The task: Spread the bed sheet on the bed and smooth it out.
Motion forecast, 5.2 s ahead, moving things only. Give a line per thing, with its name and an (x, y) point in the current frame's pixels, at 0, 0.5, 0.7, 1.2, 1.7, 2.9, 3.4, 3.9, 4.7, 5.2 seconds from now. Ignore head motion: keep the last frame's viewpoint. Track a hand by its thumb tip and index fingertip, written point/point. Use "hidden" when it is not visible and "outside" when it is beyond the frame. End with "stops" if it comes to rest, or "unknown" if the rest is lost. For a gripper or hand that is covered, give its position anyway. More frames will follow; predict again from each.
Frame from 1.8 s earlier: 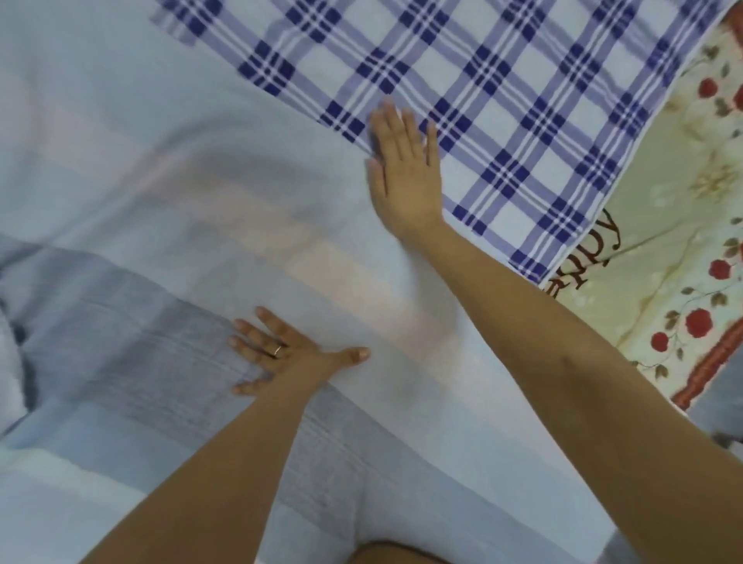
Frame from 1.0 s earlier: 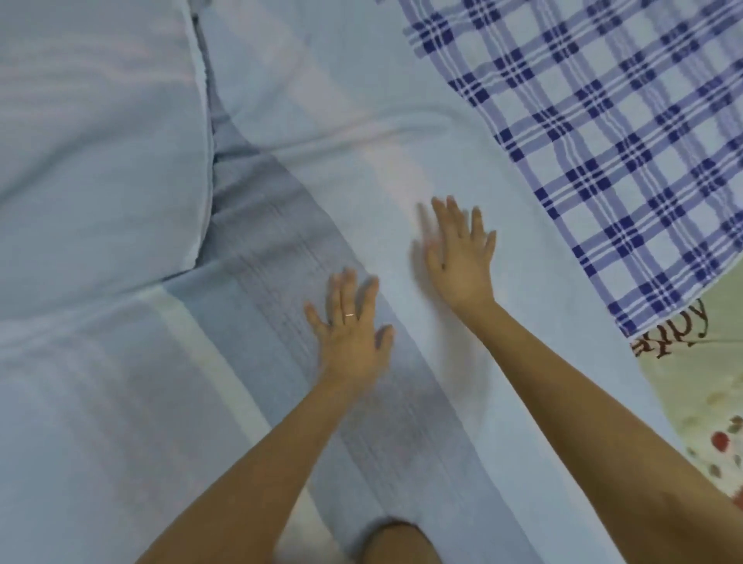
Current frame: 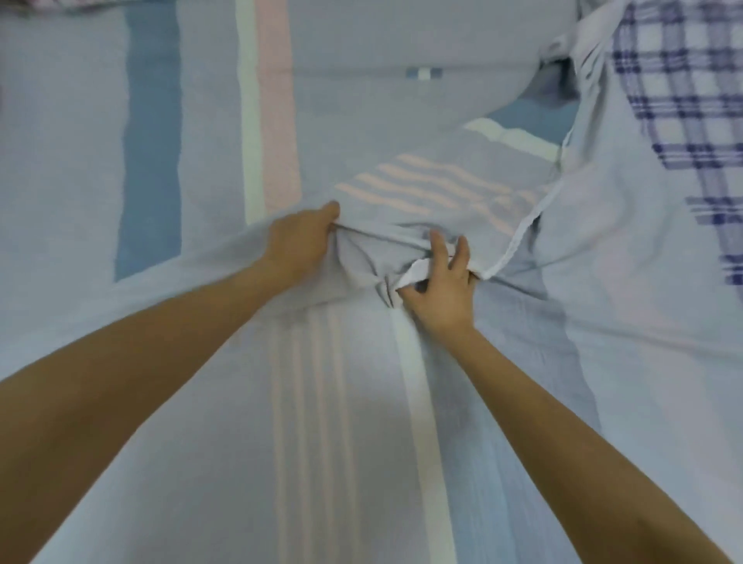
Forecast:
light blue striped bed sheet: (360, 302) (353, 283) (355, 295) (358, 331) (353, 337) (365, 323) (327, 260) (282, 247) (268, 237) (272, 244)
left hand: (328, 215)/(332, 212) (286, 213)/(242, 171) (271, 206)/(252, 184) (279, 205)/(255, 182) (284, 212)/(255, 184) (231, 237)/(230, 198) (148, 133)/(143, 131) (80, 135)/(38, 82) (10, 162)/(18, 177) (34, 154)/(36, 171)
right hand: (403, 281)/(430, 237) (346, 214)/(367, 175) (345, 217)/(364, 176) (345, 214)/(366, 182) (354, 222)/(369, 185) (345, 160)/(343, 153) (281, 61)/(284, 64) (215, 62)/(180, 20) outside (51, 47)/(14, 15)

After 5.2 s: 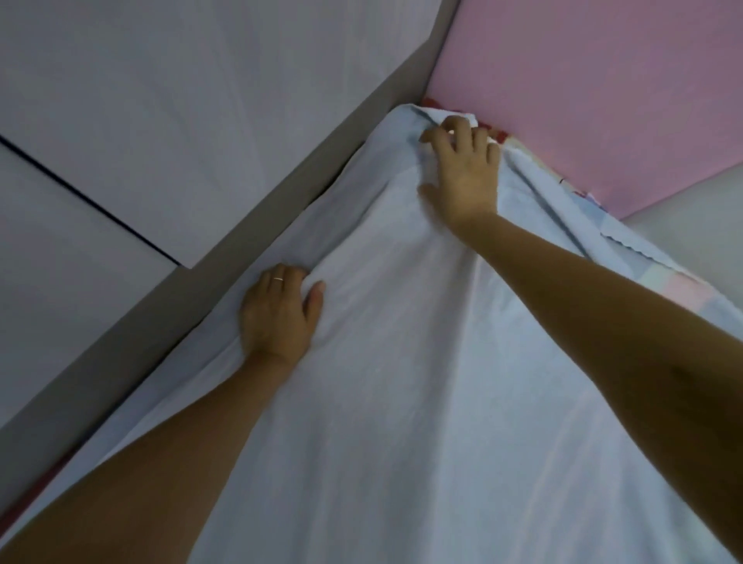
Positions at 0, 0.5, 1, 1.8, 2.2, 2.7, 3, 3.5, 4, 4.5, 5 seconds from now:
light blue striped bed sheet: (389, 361) (355, 413) (329, 447) (364, 416) (358, 408) (346, 403) (336, 386) (331, 391) (391, 440) outside outside
left hand: (317, 281)/(299, 286) (311, 290)/(302, 297) (237, 369)/(241, 346) (226, 333)/(227, 307) (223, 348)/(236, 336) (223, 350)/(237, 325) (215, 339)/(239, 320) (218, 328)/(242, 295) (332, 403)/(318, 351) outside/(606, 507) outside
right hand: (427, 181)/(426, 132) (388, 259)/(374, 217) (351, 303)/(331, 265) (372, 247)/(373, 250) (327, 233)/(327, 216) (341, 199)/(333, 200) (353, 200)/(342, 204) (324, 220)/(346, 173) (422, 305)/(447, 258) outside outside

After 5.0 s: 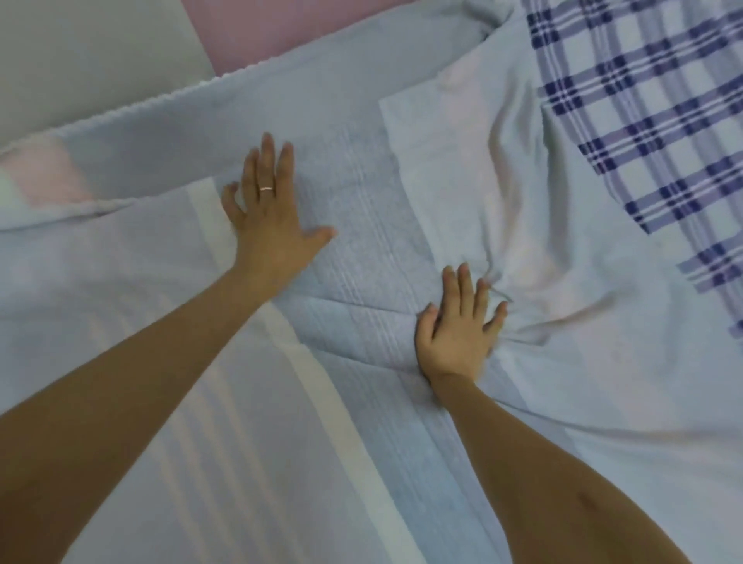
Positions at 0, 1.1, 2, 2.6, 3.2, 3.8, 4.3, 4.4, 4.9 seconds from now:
light blue striped bed sheet: (360, 308) (389, 263) (416, 192) (400, 185) (400, 189) (348, 232) (328, 208) (325, 198) (323, 204)
left hand: (333, 224)/(282, 145) (318, 135)/(311, 129) (325, 137)/(310, 129) (327, 133)/(313, 122) (325, 133)/(313, 123) (325, 141)/(311, 135) (323, 50)/(300, 33) (326, 51)/(301, 29) (288, 42)/(290, 23)
right hand: (431, 307)/(449, 272) (451, 176)/(480, 147) outside outside outside (380, 230)/(389, 197) stops

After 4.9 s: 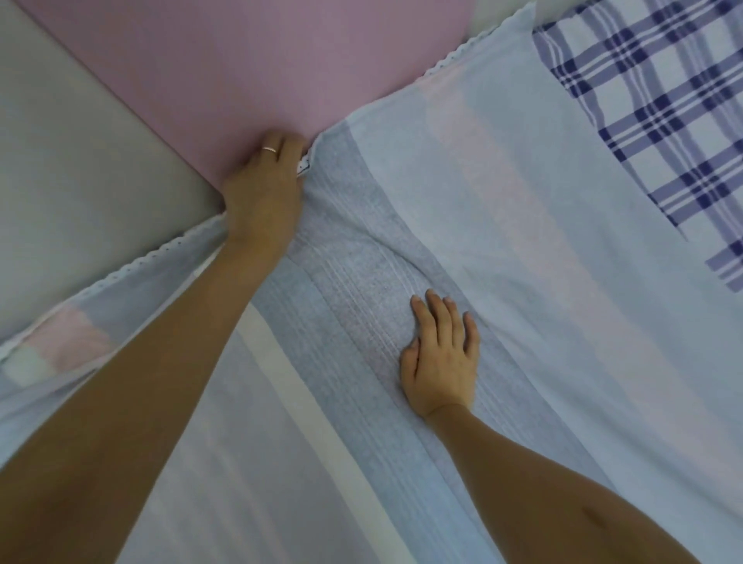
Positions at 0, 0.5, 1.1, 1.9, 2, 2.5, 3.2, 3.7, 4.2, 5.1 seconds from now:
light blue striped bed sheet: (354, 337) (373, 354) (452, 366) (452, 317) (456, 312) (449, 313) (427, 332) (554, 563) stops
left hand: (295, 170)/(294, 148) (341, 282)/(342, 239) (327, 315)/(301, 299) (330, 313)/(298, 297) (331, 313)/(297, 297) (331, 313)/(299, 298) (332, 313)/(302, 296) (333, 307)/(291, 293) outside/(435, 496) outside/(438, 503)
right hand: (417, 339)/(421, 298) (415, 339)/(419, 296) (461, 266)/(454, 238) (541, 114)/(534, 108) (538, 81)/(545, 68) (572, 8)/(555, 25) (463, 152)/(494, 106) (458, 393)/(471, 344) outside/(582, 549) (648, 415)/(686, 385)

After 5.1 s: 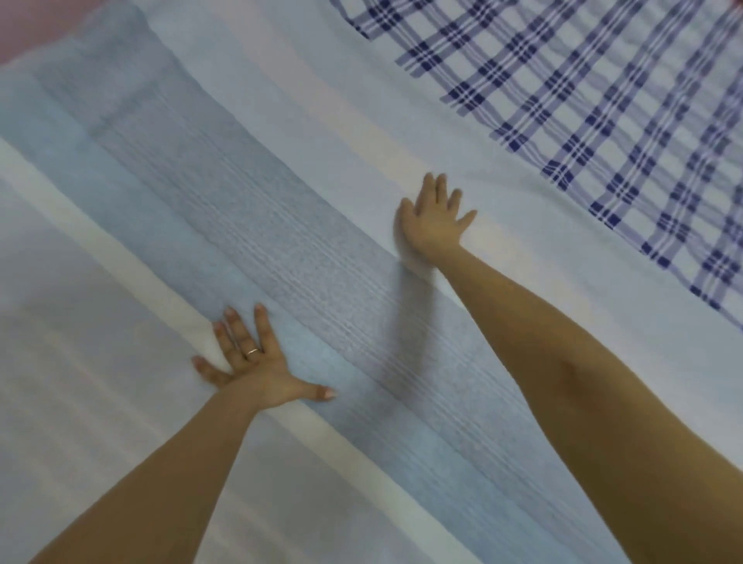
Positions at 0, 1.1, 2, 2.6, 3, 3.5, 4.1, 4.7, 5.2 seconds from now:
light blue striped bed sheet: (337, 302) (337, 302) (42, 431) outside outside outside outside outside outside
left hand: (345, 391)/(253, 302) outside outside outside outside outside outside outside outside
right hand: (407, 199)/(431, 177) outside outside outside outside outside outside outside outside

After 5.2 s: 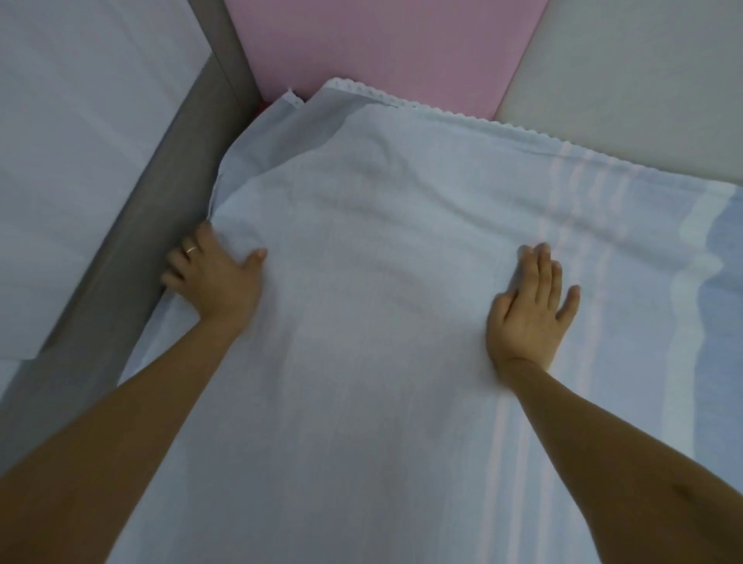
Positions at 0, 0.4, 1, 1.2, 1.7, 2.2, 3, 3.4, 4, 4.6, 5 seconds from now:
light blue striped bed sheet: (389, 331) (398, 333) (383, 312) (380, 306) (372, 309) (377, 307) (373, 342) (401, 384) stops
left hand: (257, 253)/(202, 230) (218, 248)/(219, 239) (224, 244)/(226, 237) (225, 244)/(225, 240) (224, 247)/(225, 239) (228, 245)/(226, 240) (232, 238)/(223, 233) (267, 292)/(252, 246) (356, 534)/(334, 466) (360, 535)/(334, 473) outside
right hand: (511, 296)/(533, 250) (508, 302)/(522, 253) (380, 114)/(370, 104) (385, 84)/(382, 84) (378, 237)/(388, 194) (360, 235)/(357, 197) (412, 354)/(416, 303) (413, 355)/(417, 304) (399, 365)/(409, 312) outside outside

